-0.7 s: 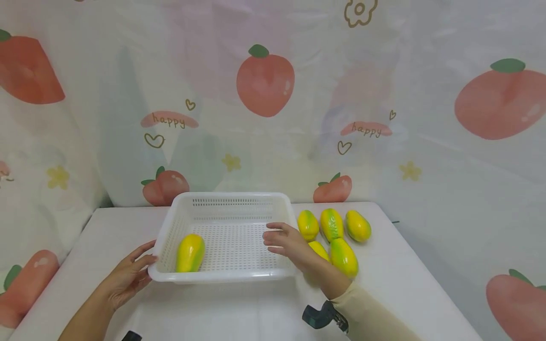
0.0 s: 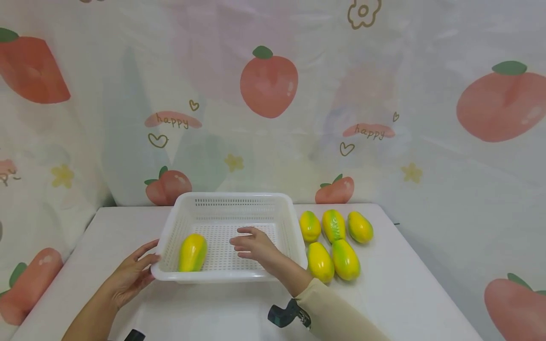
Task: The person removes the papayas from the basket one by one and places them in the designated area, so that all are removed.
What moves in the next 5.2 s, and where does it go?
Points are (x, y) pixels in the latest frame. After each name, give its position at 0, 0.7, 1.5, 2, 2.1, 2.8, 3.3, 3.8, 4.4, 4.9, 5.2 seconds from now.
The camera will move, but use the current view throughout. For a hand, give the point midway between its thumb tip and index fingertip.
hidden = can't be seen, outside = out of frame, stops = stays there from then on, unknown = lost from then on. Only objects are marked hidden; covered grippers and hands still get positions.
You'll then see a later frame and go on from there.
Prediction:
yellow-green papaya: (193, 253) (193, 253) (193, 253) (193, 253) (192, 254) (193, 253) (195, 251) (202, 244) (224, 241) (244, 241) (254, 240)
right hand: (244, 235) (220, 240) (208, 244) (207, 247) (207, 247) (208, 246) (208, 243) (215, 236) (239, 231) (259, 231) (270, 231)

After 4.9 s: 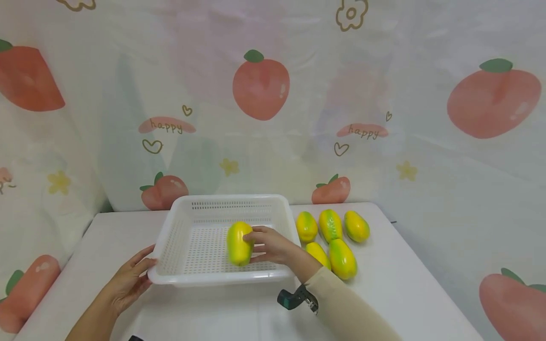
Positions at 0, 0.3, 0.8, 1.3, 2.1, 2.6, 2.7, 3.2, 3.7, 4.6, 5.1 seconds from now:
yellow-green papaya: (240, 243) (250, 242) (262, 241) (277, 238) (325, 232) (351, 243) (355, 246) (369, 250) (373, 255) stops
right hand: (255, 233) (266, 232) (278, 231) (292, 226) (340, 223) (367, 234) (370, 236) (385, 242) (389, 246) (387, 250) (385, 250)

